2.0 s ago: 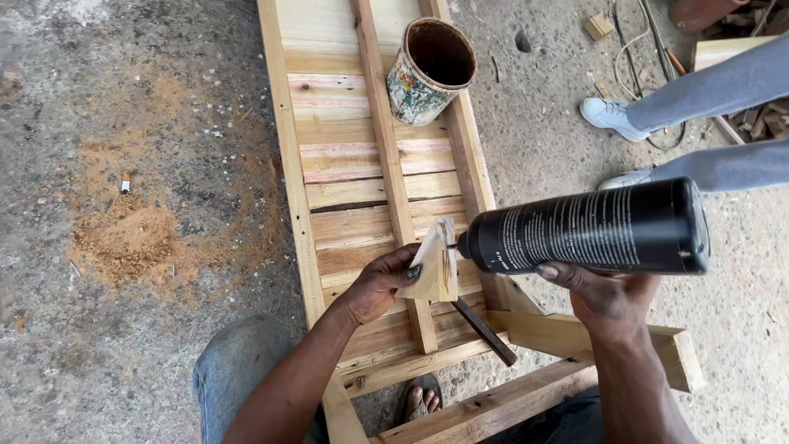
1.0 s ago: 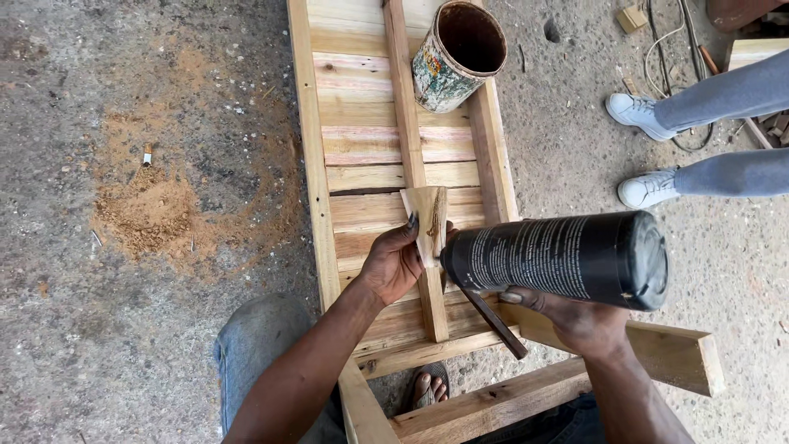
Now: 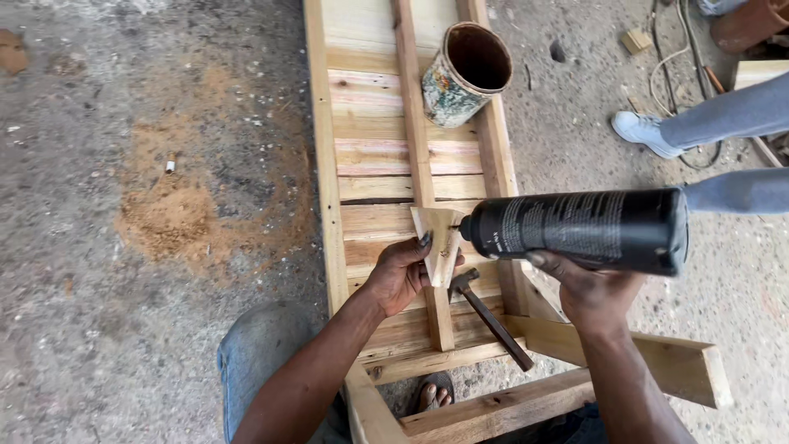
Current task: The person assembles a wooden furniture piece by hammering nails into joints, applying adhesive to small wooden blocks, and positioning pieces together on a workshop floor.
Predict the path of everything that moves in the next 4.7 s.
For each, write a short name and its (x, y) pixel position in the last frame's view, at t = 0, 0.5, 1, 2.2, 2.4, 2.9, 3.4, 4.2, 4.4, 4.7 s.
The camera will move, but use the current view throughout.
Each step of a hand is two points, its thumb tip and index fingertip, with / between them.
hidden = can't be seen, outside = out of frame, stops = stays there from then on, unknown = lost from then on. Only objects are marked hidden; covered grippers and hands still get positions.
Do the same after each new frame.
black glue bottle: (573, 229) (284, 216) (241, 254) stops
triangular wooden block: (438, 242) (54, 261) (48, 236) (339, 347) (334, 344) (353, 333) stops
worn paint can of nails: (466, 74) (466, 74) (466, 74) (466, 74) (466, 74) (466, 74) (466, 74) (493, 92) (481, 130) (390, 179)
left hand: (427, 235)/(443, 237) (73, 253)/(76, 267) (61, 247)/(37, 254) (371, 346)/(331, 335) (364, 326)/(324, 338) (374, 301)/(331, 318) (255, 307)/(216, 295) (213, 369)/(192, 363) (234, 336)/(217, 330) (254, 316)/(238, 310)
right hand: (531, 245)/(580, 218) (307, 190)/(294, 214) (263, 233)/(247, 262) (542, 386)/(541, 338) (546, 392)/(536, 339) (537, 372)/(532, 343) (495, 276)/(494, 258) (485, 125)/(492, 120) (496, 171)/(494, 181) (434, 215)/(412, 215)

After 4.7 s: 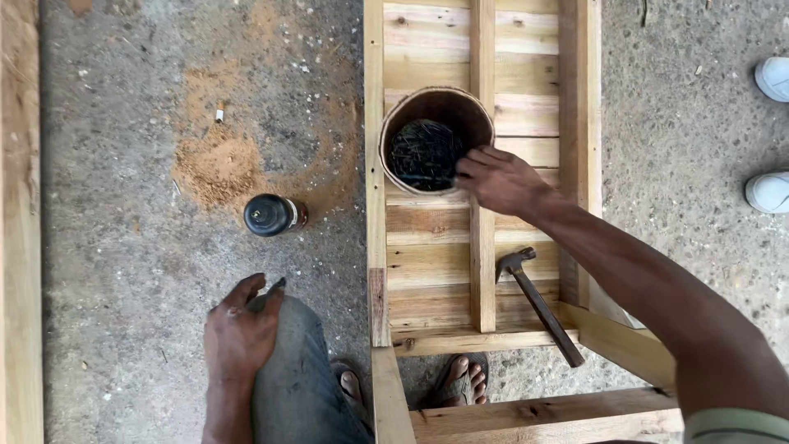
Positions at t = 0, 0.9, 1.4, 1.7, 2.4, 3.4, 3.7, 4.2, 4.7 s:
black glue bottle: (274, 215) (274, 215) (274, 215) (274, 215) (274, 215) (274, 215) (278, 170) (267, 18) (268, 23)
worn paint can of nails: (436, 142) (447, 120) stops
claw hammer: (539, 303) (539, 303) (539, 303) (539, 303) (540, 270) (299, 200) (278, 118) outside (283, 111)
small steel nails: hidden (255, 299) (406, 248) (388, 253) (305, 323) hidden hidden hidden hidden
left hand: (279, 288)/(267, 277) (273, 288)/(264, 283) (408, 257)/(407, 242) (387, 253)/(395, 247) (294, 325)/(300, 326) outside outside (2, 202)/(15, 203) (246, 68)/(256, 75)
right hand: (484, 187)/(459, 185) (455, 133)/(458, 138) (402, 243)/(405, 237) (433, 275)/(439, 250) (541, 302)/(548, 296) (263, 221)/(292, 232) (260, 148)/(285, 148) outside (261, 112)/(273, 133)

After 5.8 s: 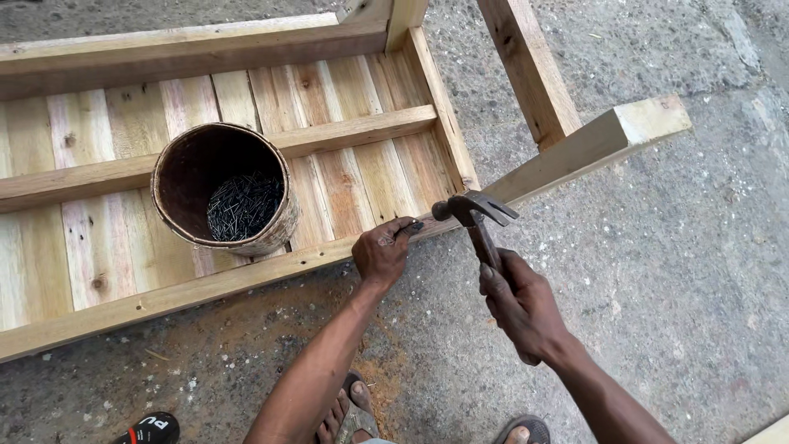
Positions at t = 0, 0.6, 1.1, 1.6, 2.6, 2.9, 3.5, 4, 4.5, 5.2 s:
claw hammer: (486, 247) (452, 252) (531, 260) (507, 258) (481, 238) (478, 238) (460, 251) (502, 263) (446, 246) (477, 253)
left hand: (409, 228)/(405, 219) (413, 231)/(413, 230) (419, 238)/(416, 220) (408, 238)/(410, 221) (412, 240)/(414, 225) (412, 233)/(411, 228) (413, 237)/(414, 231) (416, 237)/(417, 234) (416, 241)/(414, 236) (412, 242)/(406, 228)
right hand: (487, 273)/(476, 269) (454, 283)/(461, 270) (516, 279)/(509, 271) (501, 275)/(500, 269) (481, 263)/(485, 252) (477, 265)/(480, 260) (462, 287)/(468, 286) (463, 289)/(472, 290) (444, 285)/(459, 290) (449, 278)/(462, 287)

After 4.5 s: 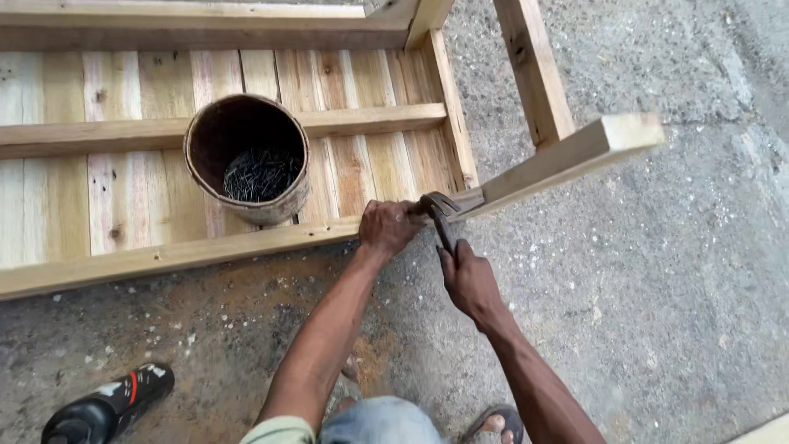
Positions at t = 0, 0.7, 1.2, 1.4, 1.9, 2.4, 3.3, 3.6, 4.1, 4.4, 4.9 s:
claw hammer: (444, 229) (471, 237) (442, 228) (449, 241) (447, 277) (445, 282) (444, 283) (443, 281) (453, 275) (458, 213) (452, 194)
small steel nail: hidden hidden hidden hidden hidden hidden (282, 115) (404, 198) (420, 204) (421, 205) hidden
left hand: (415, 225)/(414, 221) (412, 227)/(407, 214) (417, 225)/(399, 221) (416, 227)/(398, 222) (259, 120)/(262, 124) (250, 186)/(250, 176) (268, 131)/(280, 135) (399, 197)/(402, 193) (416, 205)/(418, 197) (417, 203)/(405, 172) (426, 217)/(418, 194)
right hand: (438, 264)/(451, 272) (444, 258)/(455, 268) (439, 260)/(450, 262) (445, 259)/(458, 268) (453, 296)/(465, 307) (447, 299)/(451, 312) (445, 300)/(449, 311) (442, 302)/(447, 311) (447, 294)/(452, 304) (457, 245)/(461, 246) (452, 227)/(457, 223)

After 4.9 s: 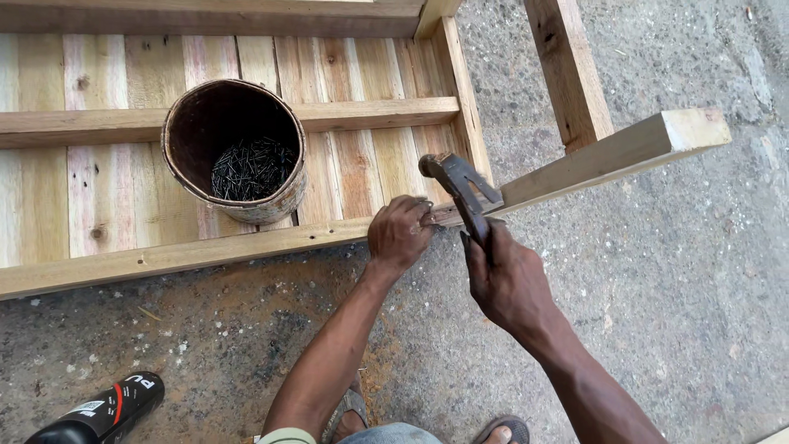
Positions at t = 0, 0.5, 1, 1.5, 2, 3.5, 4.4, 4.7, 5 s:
claw hammer: (470, 210) (450, 221) (496, 200) (448, 213) (459, 234) hidden outside outside outside
left hand: (436, 227)/(428, 202) (423, 228)/(417, 214) (417, 223)/(406, 219) (422, 225)/(407, 220) (424, 233)/(408, 223) (240, 146)/(233, 150) outside (487, 413)/(472, 397) (529, 237)/(533, 238)
right hand: (471, 247)/(475, 241) (457, 245)/(469, 255) (461, 242)/(476, 252) (449, 255)/(467, 254) (451, 256)/(467, 261) unknown

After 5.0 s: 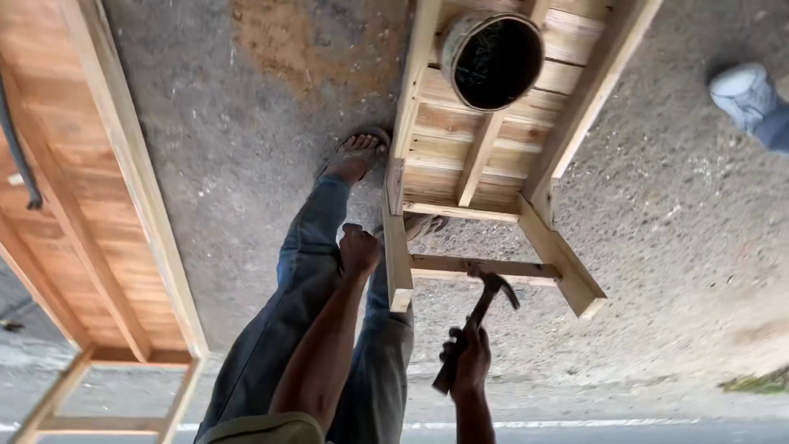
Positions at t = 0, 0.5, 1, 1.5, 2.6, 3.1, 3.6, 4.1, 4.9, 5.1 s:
claw hammer: (476, 318) (438, 221) (451, 229) (449, 232) (428, 209) (424, 211) (438, 232) (431, 241) stops
left hand: (364, 228)/(362, 230) (404, 212)/(394, 207) (368, 205)/(369, 203) (390, 199)/(393, 194) (395, 204)/(398, 201) (396, 207)/(400, 203) (406, 192)/(391, 201) (404, 198)/(395, 194) (405, 199)/(398, 199) (405, 202)/(397, 202)
right hand: (468, 322)/(462, 321) (436, 216)/(432, 214) (448, 234)/(449, 227) (445, 239)/(446, 231) (426, 229)/(433, 206) (425, 232)/(431, 211) (432, 244)/(441, 230) (427, 248)/(431, 239) (431, 252)/(426, 244) (426, 252)/(424, 244)

